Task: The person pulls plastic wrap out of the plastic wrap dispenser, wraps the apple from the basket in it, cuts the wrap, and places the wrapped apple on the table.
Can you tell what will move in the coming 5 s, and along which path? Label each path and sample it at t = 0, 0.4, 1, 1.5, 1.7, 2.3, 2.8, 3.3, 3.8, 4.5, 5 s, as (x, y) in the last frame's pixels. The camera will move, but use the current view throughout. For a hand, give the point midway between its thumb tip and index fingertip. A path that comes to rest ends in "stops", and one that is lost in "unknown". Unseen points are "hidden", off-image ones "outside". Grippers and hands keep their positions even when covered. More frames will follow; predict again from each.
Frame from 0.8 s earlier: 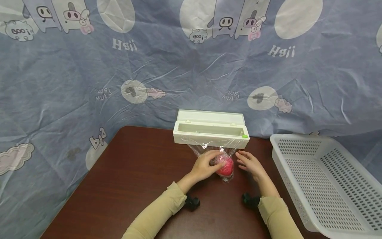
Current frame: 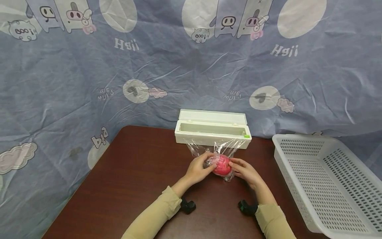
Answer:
red apple: (221, 165) (218, 165) (215, 166) (214, 168) (213, 169) (212, 166) (213, 165) (214, 166) (213, 168) (209, 168) (208, 167)
sheet of clear plastic wrap: (217, 153) (215, 154) (215, 155) (215, 155) (215, 156) (215, 154) (214, 155) (215, 156) (215, 158) (213, 160) (212, 163)
left hand: (220, 160) (213, 159) (213, 166) (213, 169) (212, 169) (210, 166) (211, 164) (212, 165) (215, 169) (212, 169) (211, 169)
right hand: (235, 161) (231, 163) (226, 167) (225, 169) (225, 169) (224, 166) (224, 165) (223, 166) (222, 167) (220, 167) (219, 169)

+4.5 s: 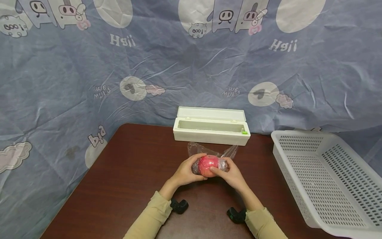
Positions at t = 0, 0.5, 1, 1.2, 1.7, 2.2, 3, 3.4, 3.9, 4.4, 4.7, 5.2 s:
sheet of clear plastic wrap: (212, 157) (211, 160) (212, 161) (213, 161) (212, 163) (211, 166) (212, 168) (217, 170) stops
left hand: (211, 167) (210, 166) (209, 166) (209, 164) (210, 167) (210, 164) (210, 158) (213, 163) (212, 162) (212, 163) (211, 164) (210, 162)
right hand: (219, 165) (218, 166) (220, 163) (220, 160) (218, 162) (219, 161) (221, 159) (223, 157) (226, 154) (228, 155) (232, 154) (239, 151)

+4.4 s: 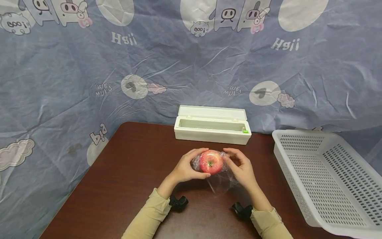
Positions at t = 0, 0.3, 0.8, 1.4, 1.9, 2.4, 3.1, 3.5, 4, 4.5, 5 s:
red apple: (211, 162) (210, 163) (209, 161) (213, 164) (217, 166) (217, 166) (219, 166) (219, 166) (220, 165) (220, 164) (225, 161)
left hand: (213, 162) (212, 162) (211, 161) (215, 164) (218, 166) (218, 166) (220, 166) (220, 165) (221, 165) (220, 164) (212, 157)
right hand: (229, 154) (233, 153) (240, 150) (238, 151) (230, 154) (230, 153) (230, 152) (230, 152) (225, 156) (226, 154) (233, 151)

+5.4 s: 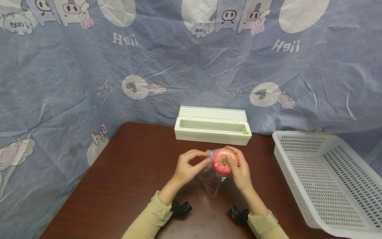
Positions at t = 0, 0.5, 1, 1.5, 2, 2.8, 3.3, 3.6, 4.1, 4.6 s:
red apple: (224, 161) (223, 162) (225, 162) (227, 162) (224, 162) (216, 166) stops
left hand: (213, 158) (210, 158) (203, 152) (200, 149) (201, 147) (214, 155) stops
right hand: (231, 152) (230, 152) (233, 151) (234, 151) (231, 152) (222, 156) stops

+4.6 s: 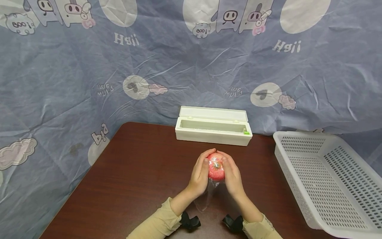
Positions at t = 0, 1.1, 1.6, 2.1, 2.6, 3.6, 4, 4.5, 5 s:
red apple: (217, 167) (217, 171) (213, 161) (211, 160) (215, 163) (217, 165) (217, 165) (220, 166) (218, 169)
sheet of clear plastic wrap: (214, 177) (218, 185) (222, 177) (221, 170) (220, 172) (219, 175) (219, 176) (223, 177) (223, 179)
left hand: (216, 156) (221, 170) (218, 162) (217, 160) (222, 163) (224, 165) (223, 164) (222, 167) (223, 171)

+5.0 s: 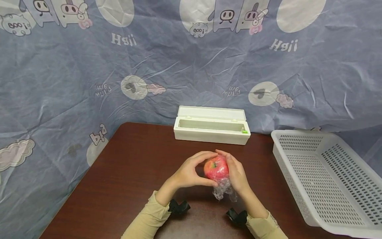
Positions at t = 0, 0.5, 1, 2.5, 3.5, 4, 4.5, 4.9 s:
sheet of clear plastic wrap: (221, 179) (221, 177) (218, 168) (224, 170) (224, 169) (223, 165) (222, 164) (219, 167)
left hand: (221, 170) (221, 168) (220, 163) (224, 166) (223, 165) (222, 161) (222, 164) (220, 161)
right hand: (226, 153) (226, 151) (226, 153) (234, 153) (235, 152) (235, 152) (232, 151) (227, 153)

